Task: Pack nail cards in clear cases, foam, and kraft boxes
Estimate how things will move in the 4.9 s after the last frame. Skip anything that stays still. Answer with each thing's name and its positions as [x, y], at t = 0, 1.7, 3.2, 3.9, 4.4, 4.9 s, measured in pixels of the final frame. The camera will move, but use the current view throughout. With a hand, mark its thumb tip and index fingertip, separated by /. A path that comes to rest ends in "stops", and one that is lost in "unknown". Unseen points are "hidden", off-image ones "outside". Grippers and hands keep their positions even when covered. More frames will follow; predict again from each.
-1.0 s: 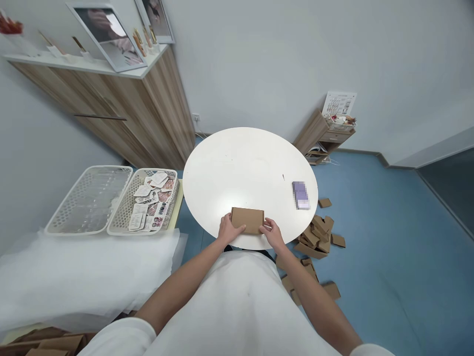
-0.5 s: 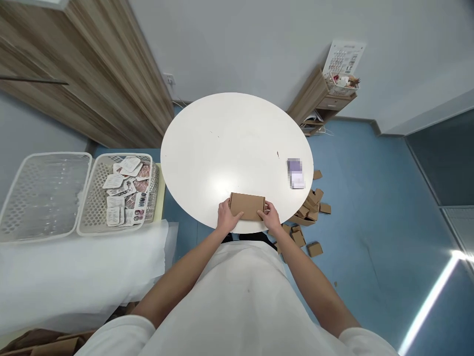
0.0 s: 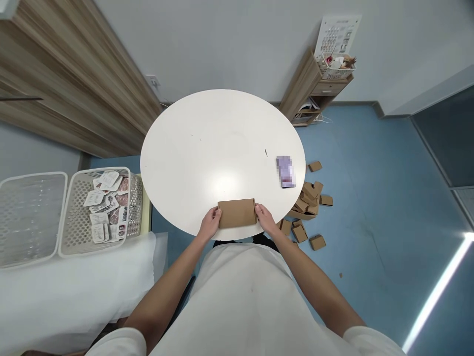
nail card with dark purple nails: hidden hidden hidden [110, 225] [124, 214] [109, 212]
left hand: [220, 210]/[221, 208] [307, 212]/[297, 210] [147, 282]/[145, 274] [107, 255]/[105, 245] [122, 220]/[122, 217] [104, 221]/[110, 217]

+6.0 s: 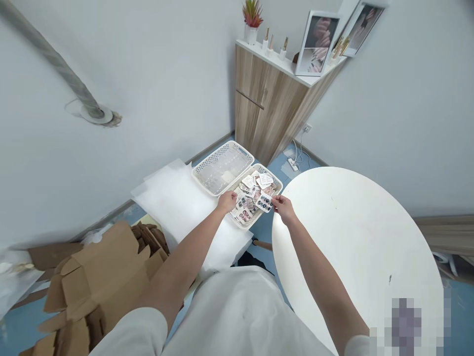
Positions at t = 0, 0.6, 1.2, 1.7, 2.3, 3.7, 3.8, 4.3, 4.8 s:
nail card with dark purple nails: [265, 203] [262, 223] [299, 294] [360, 322] [379, 320] [335, 283] [324, 276] [290, 247] [285, 235]
left hand: [236, 199]/[237, 197] [253, 224]/[253, 222] [293, 281]/[291, 281] [349, 312]/[345, 305] [373, 316]/[362, 313] [330, 276]/[326, 277] [319, 269]/[315, 269] [285, 249]/[286, 241] [277, 243]/[280, 228]
right hand: [271, 199]/[272, 200] [273, 220]/[272, 219] [317, 299]/[311, 285] [373, 341]/[364, 335] [388, 341]/[375, 329] [334, 302]/[345, 278] [322, 294]/[331, 273] [290, 259]/[295, 246] [285, 246]/[290, 235]

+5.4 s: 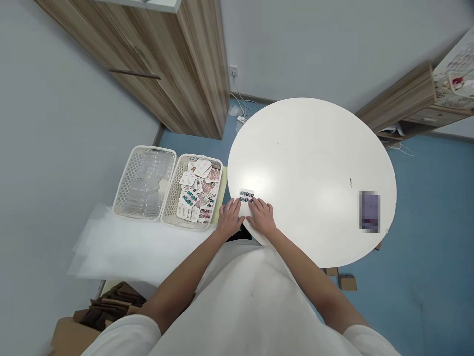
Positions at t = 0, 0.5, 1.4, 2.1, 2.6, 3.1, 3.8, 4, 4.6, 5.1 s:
white foam sheet: hidden hidden hidden hidden hidden [155, 258] [150, 256] [153, 259] [161, 273] [257, 250]
left hand: [245, 216]/[243, 202] [242, 208]/[240, 194] [245, 225]/[243, 211] [232, 282]/[230, 272] [208, 294]/[206, 284] [183, 262]/[171, 256] [183, 252]/[179, 245] [189, 251]/[181, 245] [191, 269]/[177, 265] [245, 256]/[231, 240]
right hand: [248, 216]/[249, 204] [245, 209]/[247, 196] [261, 229]/[258, 213] [259, 264]/[249, 257] [229, 277]/[221, 269] [185, 260]/[180, 249] [175, 246]/[167, 239] [174, 240]/[166, 238] [194, 253]/[183, 252] [287, 251]/[284, 233]

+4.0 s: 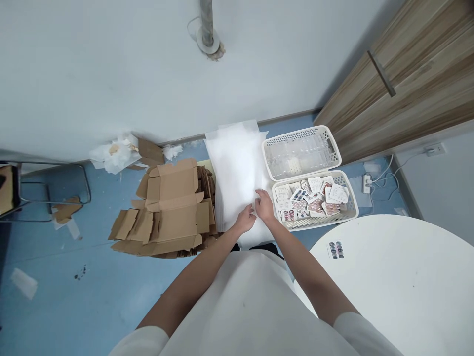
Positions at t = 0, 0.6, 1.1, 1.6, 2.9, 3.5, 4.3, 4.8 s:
white foam sheet: [241, 193] [250, 219] [314, 316] outside outside outside outside [358, 347]
left hand: [254, 217]/[251, 204] [249, 232]/[243, 214] [284, 286]/[284, 258] [314, 325]/[330, 317] [320, 334]/[335, 329] [325, 265]/[329, 247] [322, 251]/[326, 242] [326, 313]/[330, 297]
right hand: [259, 200]/[255, 191] [278, 242]/[272, 228] outside/[342, 342] outside outside [347, 323]/[354, 311] [338, 273]/[351, 268] [347, 352]/outside

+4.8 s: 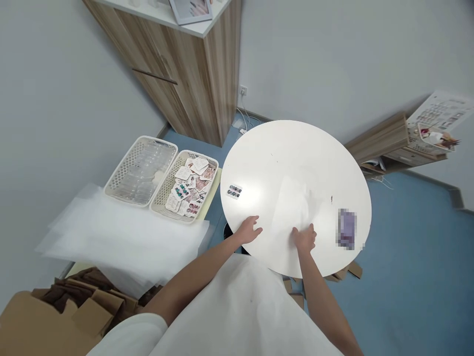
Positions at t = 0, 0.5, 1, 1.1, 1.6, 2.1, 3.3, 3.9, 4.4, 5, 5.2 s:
white foam sheet: [293, 220] [257, 227] [138, 254] [141, 253] [133, 245] hidden hidden hidden hidden hidden hidden
clear plastic hinged case: hidden hidden hidden hidden hidden [153, 182] [224, 226] [305, 240] [318, 236] [312, 235] [312, 237]
left hand: [262, 230]/[260, 218] [257, 236]/[256, 227] [127, 269]/[127, 266] [120, 272]/[110, 273] [153, 240]/[144, 229] [151, 201]/[148, 189] [214, 229]/[216, 223] [298, 243]/[291, 232] [316, 237]/[310, 234] [309, 253]/[308, 224] [308, 251]/[308, 225]
right hand: [295, 228]/[310, 224] [258, 238]/[252, 232] [166, 244]/[162, 242] [164, 239]/[161, 231] [153, 218]/[147, 200] [150, 191]/[153, 185] [233, 232]/[231, 224] [312, 250]/[312, 243] [317, 250]/[318, 238] [322, 242]/[319, 235] [318, 257]/[320, 230]

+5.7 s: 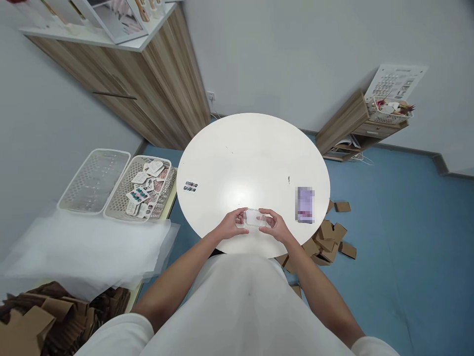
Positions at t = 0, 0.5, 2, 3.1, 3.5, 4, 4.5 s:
nail card with dark purple nails: [190, 186] [190, 186] [190, 186] [193, 191] [223, 204] [253, 215] [254, 214]
clear plastic hinged case: [253, 219] [253, 218] [255, 207] stops
left hand: [250, 232]/[250, 210] [249, 232]/[249, 213] [239, 227]/[240, 215] [191, 197]/[191, 184] [217, 212]/[220, 196] [247, 223]/[250, 210] [247, 222]/[251, 208]
right hand: [260, 231]/[259, 212] [264, 204]/[260, 210] [261, 223]/[265, 212] [199, 199]/[199, 186] [228, 213]/[229, 196] [257, 225]/[259, 209] [257, 224]/[258, 208]

